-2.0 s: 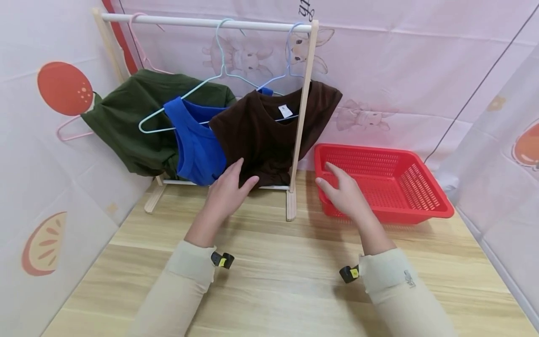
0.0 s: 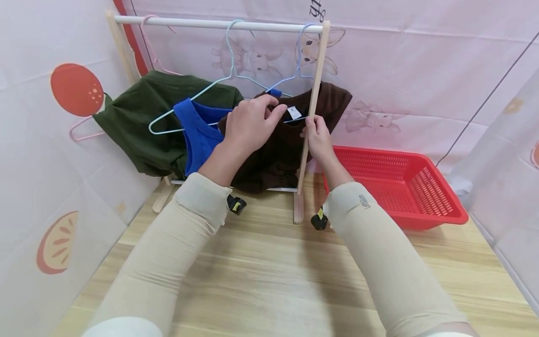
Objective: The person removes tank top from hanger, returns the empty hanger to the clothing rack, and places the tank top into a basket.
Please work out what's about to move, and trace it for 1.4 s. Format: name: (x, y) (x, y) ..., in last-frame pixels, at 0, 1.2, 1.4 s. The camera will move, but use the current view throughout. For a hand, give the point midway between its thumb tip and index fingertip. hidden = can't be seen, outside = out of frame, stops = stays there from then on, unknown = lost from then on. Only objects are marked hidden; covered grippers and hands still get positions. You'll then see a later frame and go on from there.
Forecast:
left hand: (277, 105) (286, 76) (291, 70)

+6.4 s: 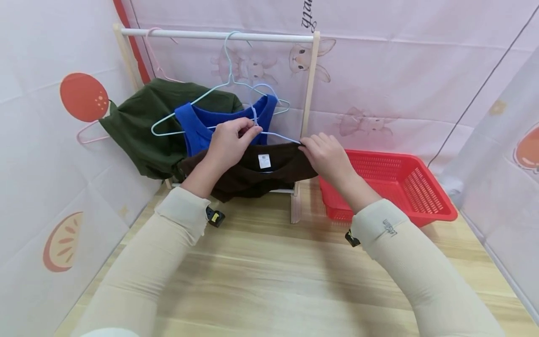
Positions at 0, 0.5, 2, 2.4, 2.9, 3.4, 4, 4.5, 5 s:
brown tank top: (257, 174) (264, 171) (275, 166) (277, 165) (276, 166) (276, 167) (273, 170) (271, 174) (267, 175)
lavender-blue wire hanger: (253, 148) (252, 149) (258, 145) (259, 146) (258, 146) (261, 146) (269, 147) (269, 144) (272, 144)
right hand: (296, 144) (313, 147) (329, 138) (332, 138) (332, 143) (327, 143) (318, 151) (307, 158) (284, 166)

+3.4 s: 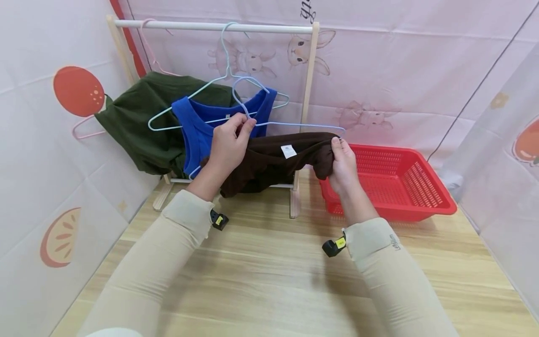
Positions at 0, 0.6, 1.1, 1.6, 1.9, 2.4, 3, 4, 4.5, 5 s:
brown tank top: (275, 162) (272, 166) (269, 169) (266, 171) (262, 171) (261, 172) (266, 173) (265, 177) (264, 179) (262, 183)
lavender-blue wire hanger: (259, 141) (267, 142) (268, 139) (271, 139) (273, 138) (274, 137) stops
left hand: (250, 124) (255, 125) (257, 123) (261, 122) (263, 122) (265, 121) (263, 119) (268, 120) (268, 120) (265, 117)
right hand: (327, 138) (317, 146) (307, 153) (283, 161) (269, 167) (266, 167) (279, 162) (283, 162) (280, 163) (274, 167)

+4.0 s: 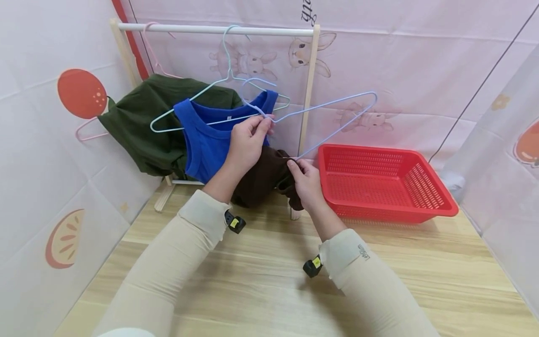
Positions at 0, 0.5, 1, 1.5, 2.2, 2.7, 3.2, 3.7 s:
brown tank top: (266, 178) (266, 180) (263, 184) (263, 188) stops
lavender-blue wire hanger: (280, 138) (279, 139) (278, 139) (278, 136) (270, 126) (241, 124) (234, 121) (247, 98)
left hand: (269, 122) (269, 122) (266, 119) (267, 117) (254, 106) (229, 101) (221, 95) (241, 75)
right hand: (284, 163) (281, 164) (276, 169) (269, 177) (268, 184) stops

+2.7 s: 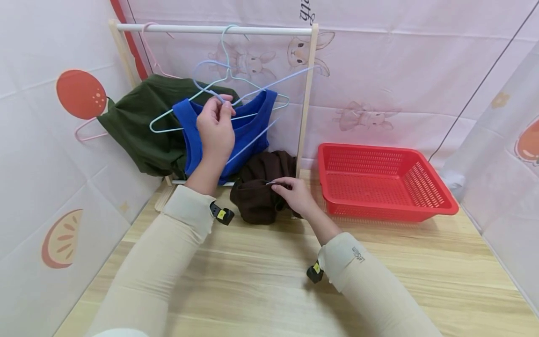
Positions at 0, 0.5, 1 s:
lavender-blue wire hanger: (240, 124) (233, 121) (246, 98)
left hand: (227, 100) (220, 95) (240, 74)

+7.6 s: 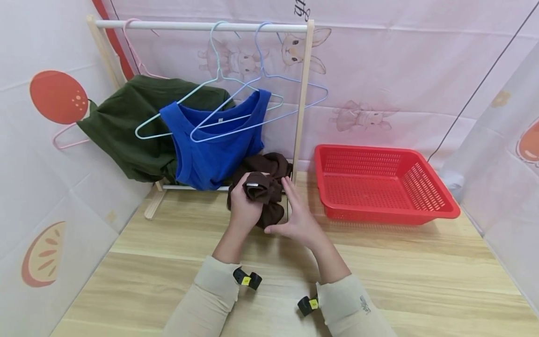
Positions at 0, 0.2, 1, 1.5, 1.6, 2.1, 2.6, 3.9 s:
brown tank top: (264, 189) (265, 189) (263, 189) (264, 189) (265, 189) (270, 191) (276, 193) (276, 189)
left hand: (265, 178) (267, 179) (261, 177) (256, 174) (254, 172) (254, 172) (260, 177) (274, 186)
right hand: (270, 201) (270, 200) (259, 192) (266, 189) (268, 190) (278, 183) (284, 180) (267, 180)

